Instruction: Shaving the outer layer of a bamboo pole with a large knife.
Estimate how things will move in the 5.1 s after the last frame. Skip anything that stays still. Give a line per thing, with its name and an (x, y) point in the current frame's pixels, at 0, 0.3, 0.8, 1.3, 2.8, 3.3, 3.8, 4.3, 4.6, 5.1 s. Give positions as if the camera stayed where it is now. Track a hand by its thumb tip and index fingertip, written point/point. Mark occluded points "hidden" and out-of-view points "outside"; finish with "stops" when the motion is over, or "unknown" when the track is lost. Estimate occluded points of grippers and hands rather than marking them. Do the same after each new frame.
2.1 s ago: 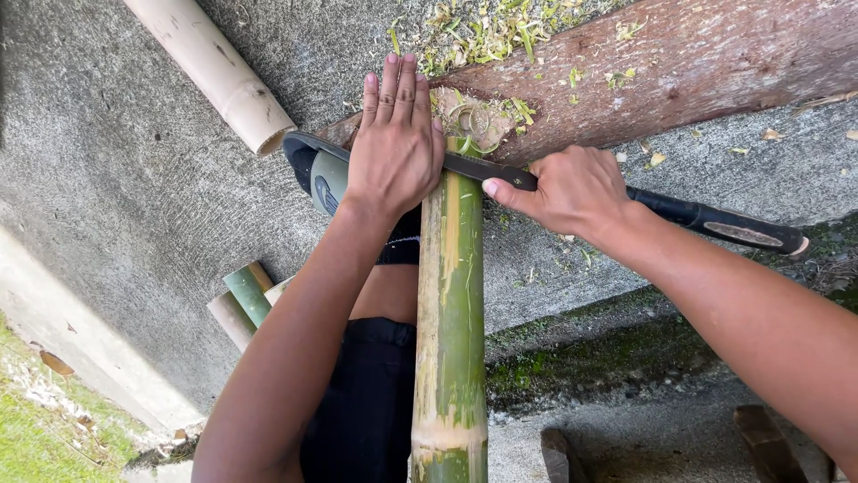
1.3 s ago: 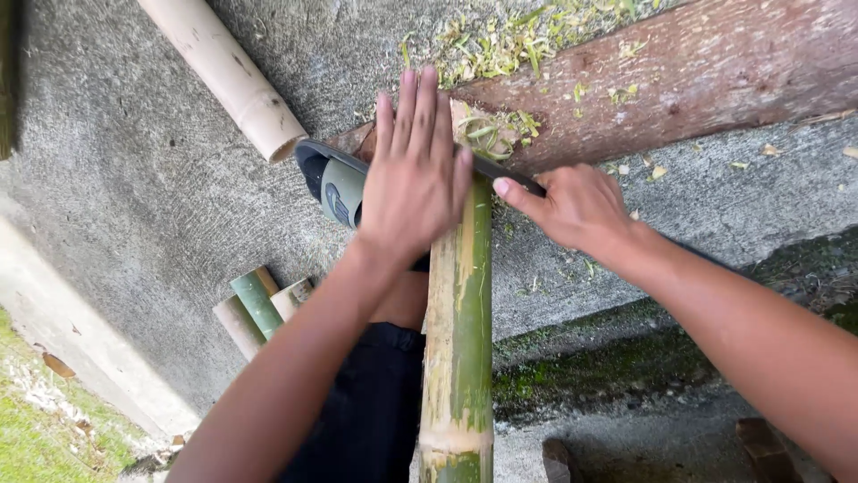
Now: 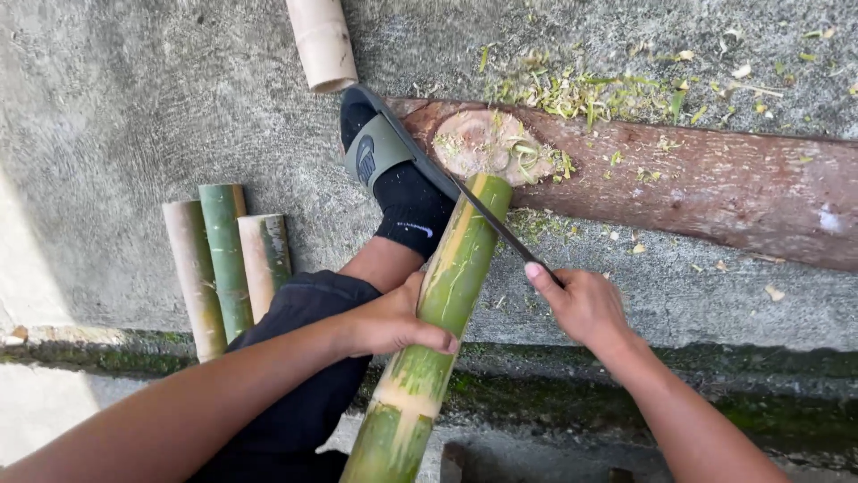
large black-handled knife: (552, 276) (543, 286) (545, 326) (546, 324) (554, 277) (561, 255) (561, 237) (555, 234) (547, 306) (543, 331)
left hand: (455, 343)/(442, 281) (471, 320)/(429, 272) (474, 230)/(455, 220) (452, 257)/(461, 219) (466, 213)/(468, 189) (474, 184)/(476, 162) (480, 164)/(483, 141) (482, 152)/(484, 130) (452, 238)/(454, 210) (442, 272)/(454, 242)
right hand: (530, 273)/(555, 311) (528, 280)/(555, 321) (489, 327)/(540, 337) (492, 330)/(549, 347) (502, 280)/(556, 301) (509, 254)/(561, 275) (510, 236)/(566, 263) (508, 223)/(557, 259) (491, 302)/(549, 329) (487, 334)/(544, 350)

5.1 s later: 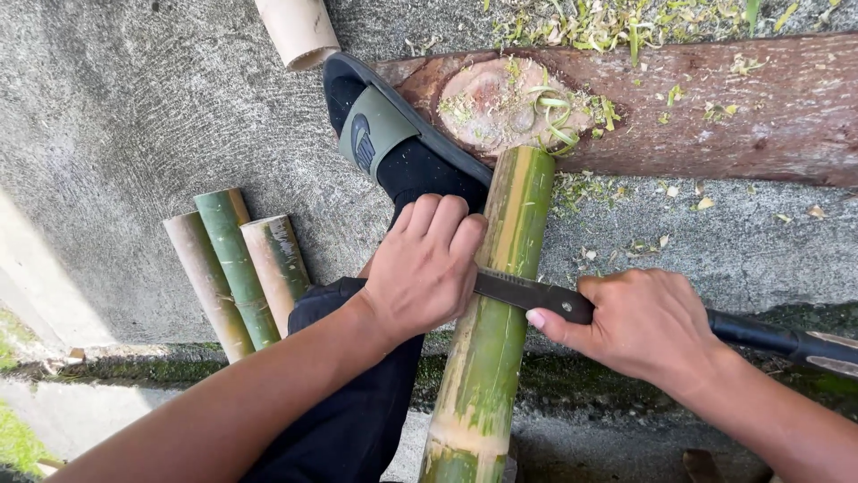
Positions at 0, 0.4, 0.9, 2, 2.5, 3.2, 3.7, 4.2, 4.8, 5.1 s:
large black-handled knife: (603, 311) (602, 302) (606, 277) (602, 294) (603, 265) (603, 237) (603, 220) (601, 202) (600, 185) (597, 181)
left hand: (469, 260)/(477, 223) (472, 253)/(476, 220) (479, 226)/(478, 201) (470, 245)/(473, 220) (474, 218)/(472, 199) (478, 191)/(478, 167) (481, 172)/(482, 148) (478, 151)/(478, 127) (481, 126)/(480, 104) (481, 120)/(481, 97)
right hand: (533, 322)/(602, 327) (535, 318)/(601, 321) (535, 288)/(605, 298) (529, 307)/(602, 315) (531, 281)/(603, 291) (538, 253)/(605, 267) (537, 234)/(601, 250) (536, 215)/(603, 233) (535, 192)/(608, 216) (533, 186)/(604, 212)

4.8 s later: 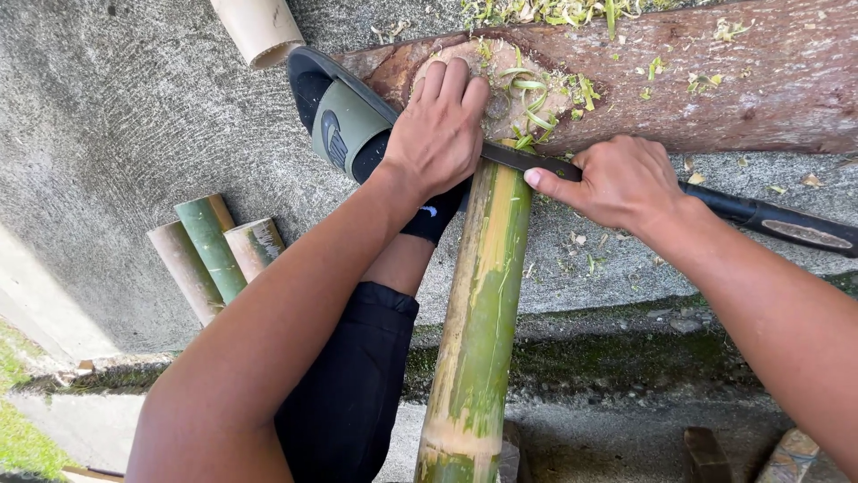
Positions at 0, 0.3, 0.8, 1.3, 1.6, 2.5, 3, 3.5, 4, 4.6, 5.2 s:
long green bamboo pole: (481, 314) (481, 314) (481, 314) (477, 303) (484, 301) (465, 307) (488, 319) stops
large black-handled knife: (595, 176) (592, 172) (602, 179) (622, 181) (616, 226) (600, 241) (615, 280) (614, 293) (614, 288) (613, 286) (610, 275)
left hand: (473, 122)/(471, 100) (472, 116)/(472, 93) (488, 122)/(480, 91) (516, 296)/(456, 221) (523, 282)/(470, 218) (497, 270)/(467, 224) (502, 248)/(463, 247) (481, 228)/(479, 187) (481, 232)/(482, 190) (481, 233)/(483, 192) (482, 221)/(483, 183)
right hand: (530, 187)/(604, 207) (528, 180)/(600, 203) (547, 175)/(602, 210) (614, 184)/(631, 225) (581, 227)/(605, 251) (554, 242)/(595, 276) (547, 291)/(599, 295) (544, 312)/(613, 308) (545, 311)/(613, 306) (544, 307)/(609, 302) (543, 296)/(614, 298)

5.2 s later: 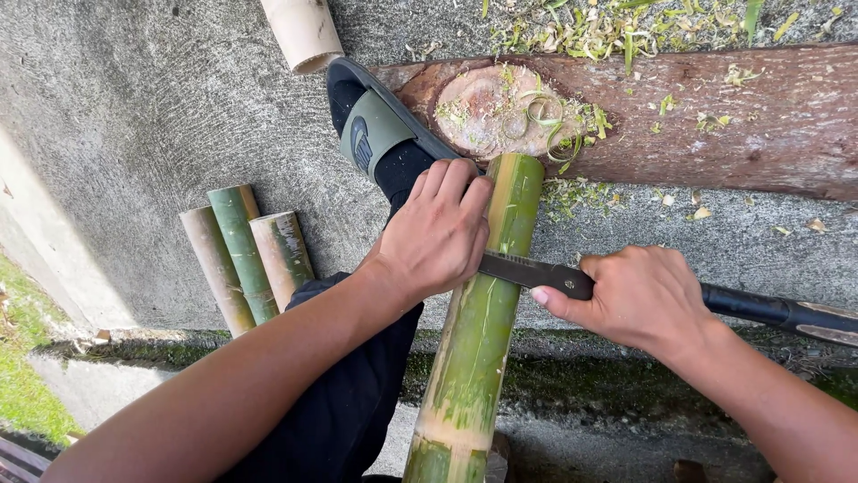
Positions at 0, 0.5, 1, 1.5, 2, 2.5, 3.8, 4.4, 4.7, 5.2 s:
large black-handled knife: (602, 286) (604, 270) (604, 247) (605, 224) (605, 209) (605, 192) (606, 287) (603, 296) (604, 293) (602, 271)
left hand: (482, 223)/(486, 187) (482, 207)/(485, 173) (485, 186)/(486, 154) (488, 164)/(495, 119) (490, 141)/(496, 95) (494, 119)/(503, 59) (477, 217)/(487, 161) (473, 235)/(483, 176) (475, 232)/(483, 171) (476, 210)/(481, 156)
right hand: (537, 300)/(608, 309) (537, 284)/(605, 295) (538, 264)/(609, 274) (542, 238)/(611, 250) (543, 221)/(615, 235) (542, 203)/(616, 224) (536, 296)/(608, 309) (536, 312)/(606, 317) (535, 308)/(606, 315) (533, 285)/(606, 297)

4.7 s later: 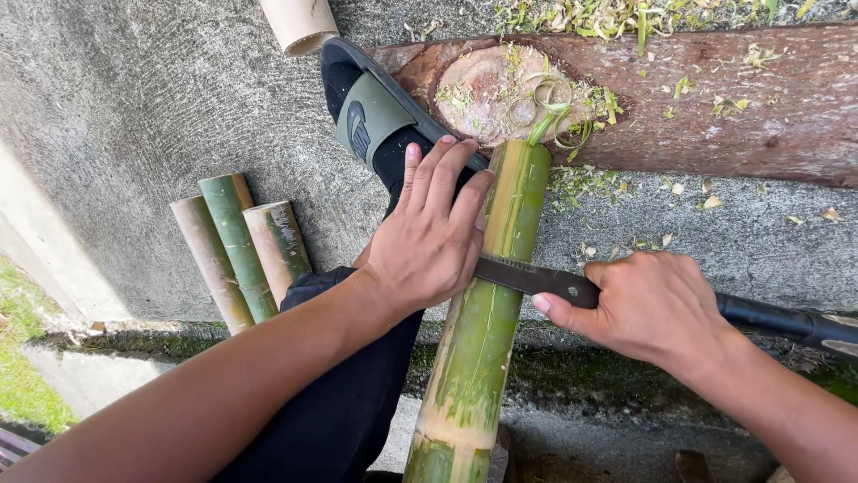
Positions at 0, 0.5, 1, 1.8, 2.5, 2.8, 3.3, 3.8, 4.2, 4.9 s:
large black-handled knife: (610, 294) (608, 270) (610, 234) (608, 197) (608, 178) (606, 190) (604, 273) (602, 270) (604, 255) (607, 206)
left hand: (476, 231)/(484, 168) (476, 208)/(482, 152) (484, 172)/(486, 122) (487, 136)/(493, 80) (492, 99)/(502, 40) (501, 96)/(502, 37) (474, 203)/(476, 156) (470, 205)/(473, 159) (476, 192)/(478, 147) (483, 147)/(485, 99)
right hand: (539, 309)/(611, 315) (537, 285)/(610, 296) (540, 250)/(620, 268) (542, 208)/(621, 226) (541, 184)/(617, 210) (542, 192)/(615, 223) (533, 286)/(601, 297) (532, 288)/(612, 304) (536, 275)/(611, 291) (542, 222)/(623, 238)

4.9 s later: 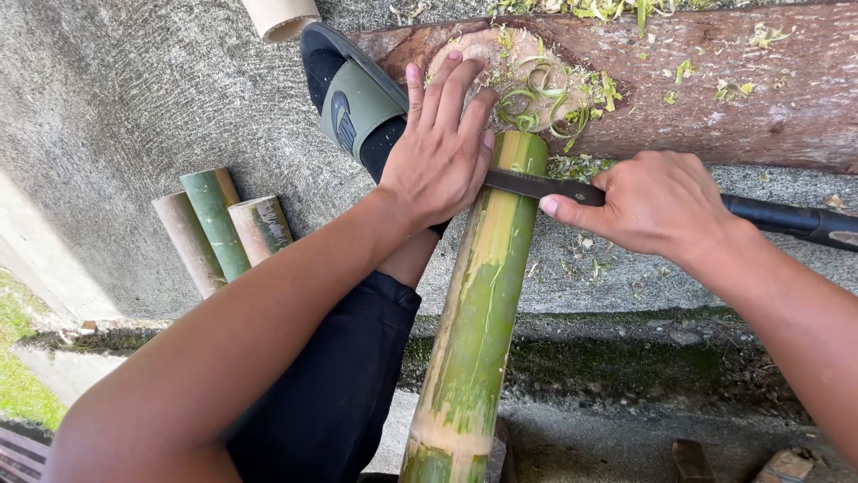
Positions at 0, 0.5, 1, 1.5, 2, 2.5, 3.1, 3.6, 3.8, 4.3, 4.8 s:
long green bamboo pole: (479, 309) (479, 309) (479, 309) (473, 305) (470, 298) (473, 285) (479, 280) stops
large black-handled knife: (615, 199) (613, 170) (612, 166) (639, 186) (611, 235) (605, 240) (624, 229) (625, 219) (624, 216) (623, 209) (623, 193)
left hand: (488, 139)/(489, 89) (488, 108)/(490, 59) (496, 87)/(495, 33) (521, 270)/(458, 206) (528, 272)/(452, 181) (515, 242)/(449, 214) (543, 116)/(538, 68) (541, 100)/(538, 48) (542, 96)/(538, 44) (542, 83)/(540, 35) (545, 66)/(550, 6)
right hand: (548, 215)/(630, 232) (546, 185)/(625, 207) (545, 175)/(619, 202) (635, 192)/(646, 240) (570, 236)/(599, 257) (551, 240)/(596, 268) (552, 238)/(606, 264) (553, 228)/(606, 255) (553, 222)/(607, 250) (553, 213)/(608, 245) (556, 196)/(611, 233)

